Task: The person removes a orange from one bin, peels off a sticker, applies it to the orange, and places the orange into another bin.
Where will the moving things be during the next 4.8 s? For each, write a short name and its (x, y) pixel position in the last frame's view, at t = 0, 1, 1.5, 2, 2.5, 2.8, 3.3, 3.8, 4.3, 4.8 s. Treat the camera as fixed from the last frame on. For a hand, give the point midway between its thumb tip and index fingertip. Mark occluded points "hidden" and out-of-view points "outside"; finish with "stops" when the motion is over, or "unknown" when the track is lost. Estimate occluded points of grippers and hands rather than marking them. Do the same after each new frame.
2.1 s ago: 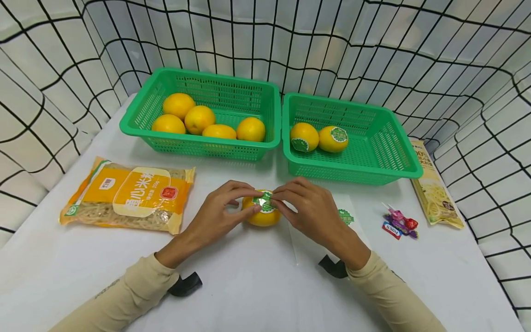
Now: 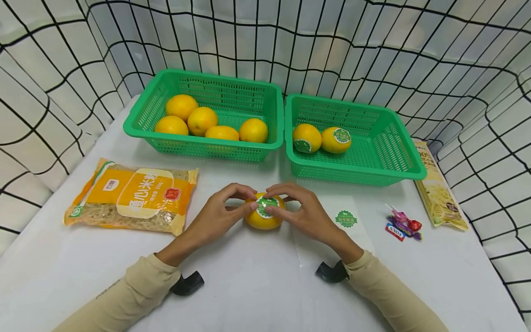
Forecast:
orange with green sticker: (264, 211) (265, 213) (336, 160) (315, 151) (313, 158) stops
orange: (253, 131) (253, 131) (253, 131) (253, 131) (253, 131) (253, 131) (253, 131) (254, 133) (256, 131) (258, 113)
left hand: (246, 201) (248, 196) (284, 164) (286, 163) (284, 164) (279, 166) (259, 109) (257, 129) (259, 128) (255, 110)
right hand: (256, 204) (254, 210) (320, 160) (298, 150) (299, 154) (300, 141) (280, 153) (279, 156) (279, 157) (284, 154)

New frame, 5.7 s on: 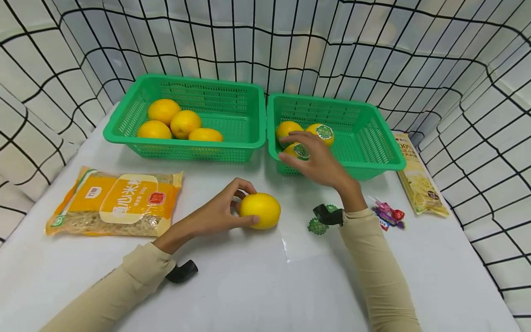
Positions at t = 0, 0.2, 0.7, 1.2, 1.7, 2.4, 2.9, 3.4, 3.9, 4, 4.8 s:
round green sticker: (318, 226) (318, 226) (316, 225) (317, 225) (292, 207) (262, 201) (262, 199) (261, 198) stops
right hand: (273, 151) (290, 175) (305, 226) (309, 227) (287, 205) (257, 197) (255, 199) (254, 201) (261, 198) (258, 197) (255, 199)

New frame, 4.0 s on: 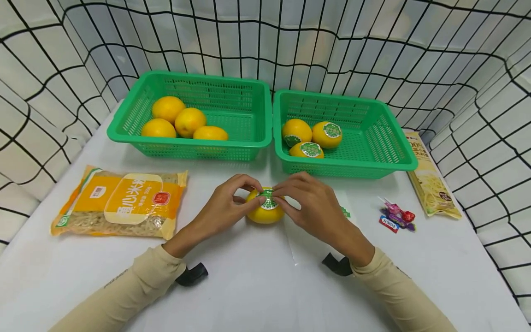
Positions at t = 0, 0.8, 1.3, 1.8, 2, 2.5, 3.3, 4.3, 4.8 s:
orange: (265, 206) (262, 205) (262, 206) (262, 205) (262, 205) (261, 206) (274, 206) (334, 152) (330, 150)
round green sticker: (268, 198) (265, 197) (263, 198) (266, 198) (265, 197) (264, 198) (279, 200) (337, 149) (334, 147)
left hand: (253, 196) (251, 195) (250, 196) (248, 194) (247, 193) (247, 193) (251, 192) (272, 161) (272, 162)
right hand: (264, 199) (261, 200) (255, 195) (257, 193) (252, 206) (251, 212) (264, 205) (319, 153) (317, 149)

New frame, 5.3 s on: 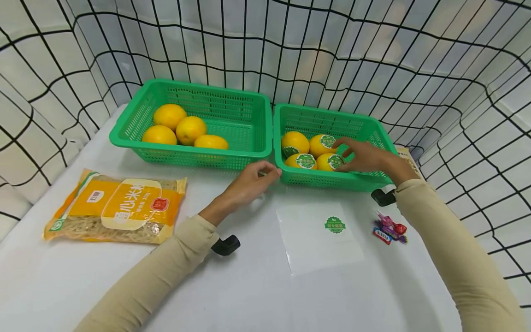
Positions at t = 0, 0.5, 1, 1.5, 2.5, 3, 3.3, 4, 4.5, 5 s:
orange: (211, 144) (211, 144) (211, 144) (218, 143) (254, 220) (252, 219) (257, 219) (262, 217) stops
round green sticker: (334, 225) (334, 225) (334, 225) (334, 225) (334, 225) (334, 225) (337, 221) (305, 212) (262, 212) (263, 211)
left hand: (271, 173) (240, 139) (210, 118) (219, 145) (251, 218) (246, 218) (249, 219) (245, 214) stops
right hand: (321, 159) (302, 153) (257, 160) (263, 159) (272, 159) (322, 205) (325, 222) (300, 207) (259, 210) (257, 210)

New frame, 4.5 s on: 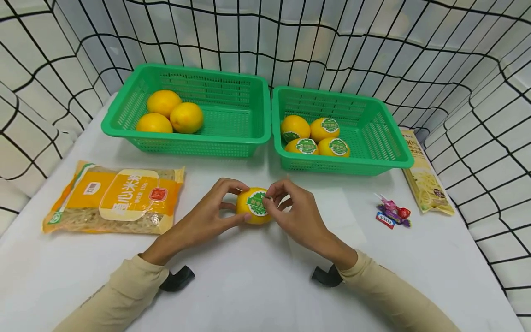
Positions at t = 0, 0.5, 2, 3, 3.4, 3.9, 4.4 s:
orange: (256, 206) (257, 205) (257, 205) (266, 207) (342, 182) (364, 136) (354, 140)
round green sticker: (259, 203) (260, 201) (262, 199) (273, 202) (357, 178) (369, 129) (356, 131)
left hand: (239, 203) (240, 202) (244, 195) (246, 175) (272, 157) stops
right hand: (257, 200) (254, 200) (252, 202) (255, 206) (326, 182) (347, 135) (337, 139)

